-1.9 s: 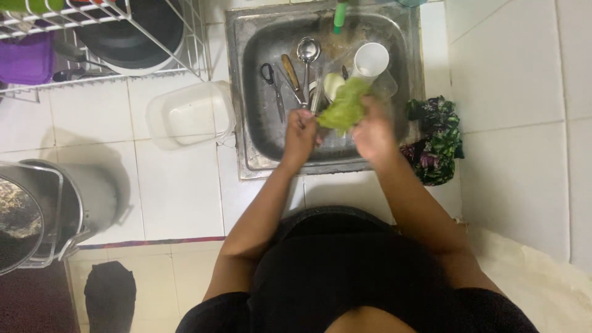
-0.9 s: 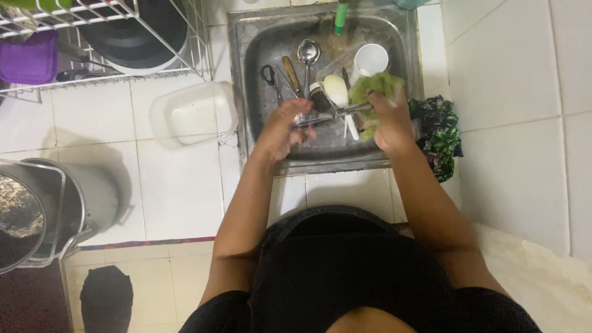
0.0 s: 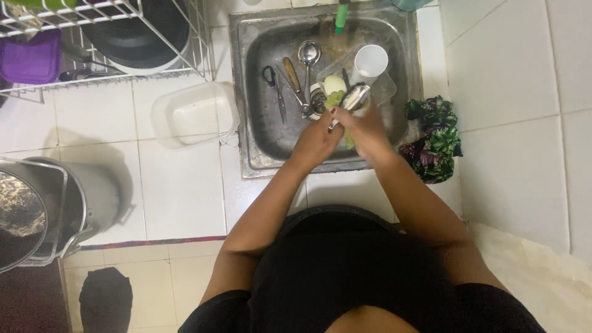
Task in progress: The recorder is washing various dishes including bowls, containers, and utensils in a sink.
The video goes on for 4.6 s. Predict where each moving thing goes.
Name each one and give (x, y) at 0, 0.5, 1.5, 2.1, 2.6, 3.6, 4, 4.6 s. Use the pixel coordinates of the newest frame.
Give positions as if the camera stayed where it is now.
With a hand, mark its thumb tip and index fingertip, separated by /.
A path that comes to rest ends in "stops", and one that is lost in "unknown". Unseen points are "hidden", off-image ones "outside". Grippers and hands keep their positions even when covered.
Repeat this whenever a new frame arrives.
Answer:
green mesh scrubber: (339, 105) (356, 101) (337, 123) (374, 85) (353, 121) (378, 119) (380, 120) (370, 121)
metal tongs: (348, 105) (359, 102) (333, 96) (336, 105) (332, 111) (335, 92) (340, 78) (338, 80)
left hand: (341, 125)/(338, 114) (346, 130)/(338, 124) (326, 132)/(325, 131) (325, 133)/(324, 132) (320, 128)/(322, 150) (332, 110)/(335, 122) (348, 105)/(341, 117) (289, 92)/(291, 88)
right hand: (337, 108)/(357, 87) (360, 91)/(370, 78) (339, 125)/(336, 115) (370, 94)/(372, 86) (368, 92)/(352, 88) (392, 100)/(390, 99) (391, 100)/(390, 98) (379, 103)/(379, 102)

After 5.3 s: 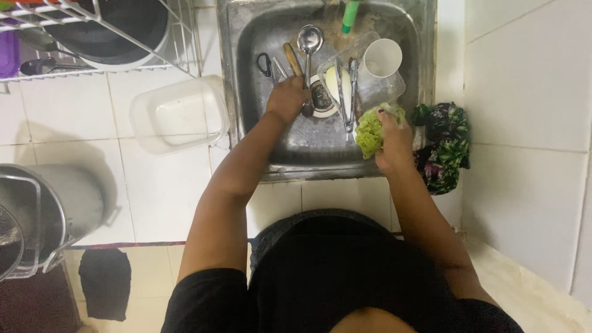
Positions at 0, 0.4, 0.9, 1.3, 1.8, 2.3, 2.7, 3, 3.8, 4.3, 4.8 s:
green mesh scrubber: (372, 130) (373, 131) (383, 109) (350, 109) (364, 110) (353, 111) (338, 125) (337, 130) (364, 132) (374, 128) (338, 112)
metal spoon: (282, 72) (294, 91) (319, 96) (343, 119) (329, 148) (340, 136) (351, 102) (351, 88) (346, 85) stops
wooden-handled knife: (295, 67) (295, 67) (295, 67) (295, 67) (295, 67) (295, 67) (295, 67) (295, 67) (299, 79) (307, 86) (325, 113)
left hand: (301, 98)/(304, 95) (303, 111)/(307, 107) (320, 103)/(320, 102) (339, 131)/(345, 132) (335, 132)/(340, 135) (332, 135)/(337, 142) (328, 130)/(329, 144) (327, 137)/(332, 141) (293, 83)/(301, 66) (292, 94)/(293, 83) (327, 130)/(319, 118)
right hand: (380, 111)/(380, 108) (382, 113)/(380, 109) (389, 114)/(389, 103) (348, 119)/(351, 90) (365, 103)/(371, 78) (356, 102)/(353, 103) (347, 103)/(357, 100) (339, 116)/(338, 115) (355, 119)/(364, 130) (363, 118)/(369, 127) (336, 115)/(340, 99)

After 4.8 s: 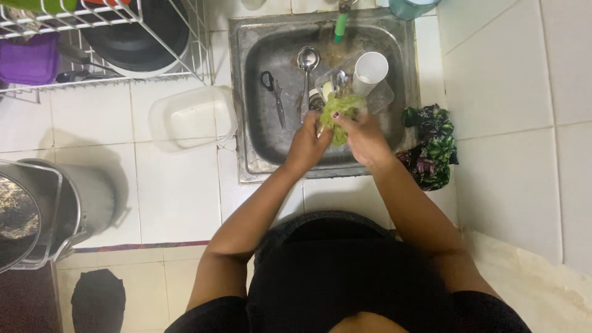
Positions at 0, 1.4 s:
left hand: (331, 129)/(323, 120) (311, 116)/(323, 106)

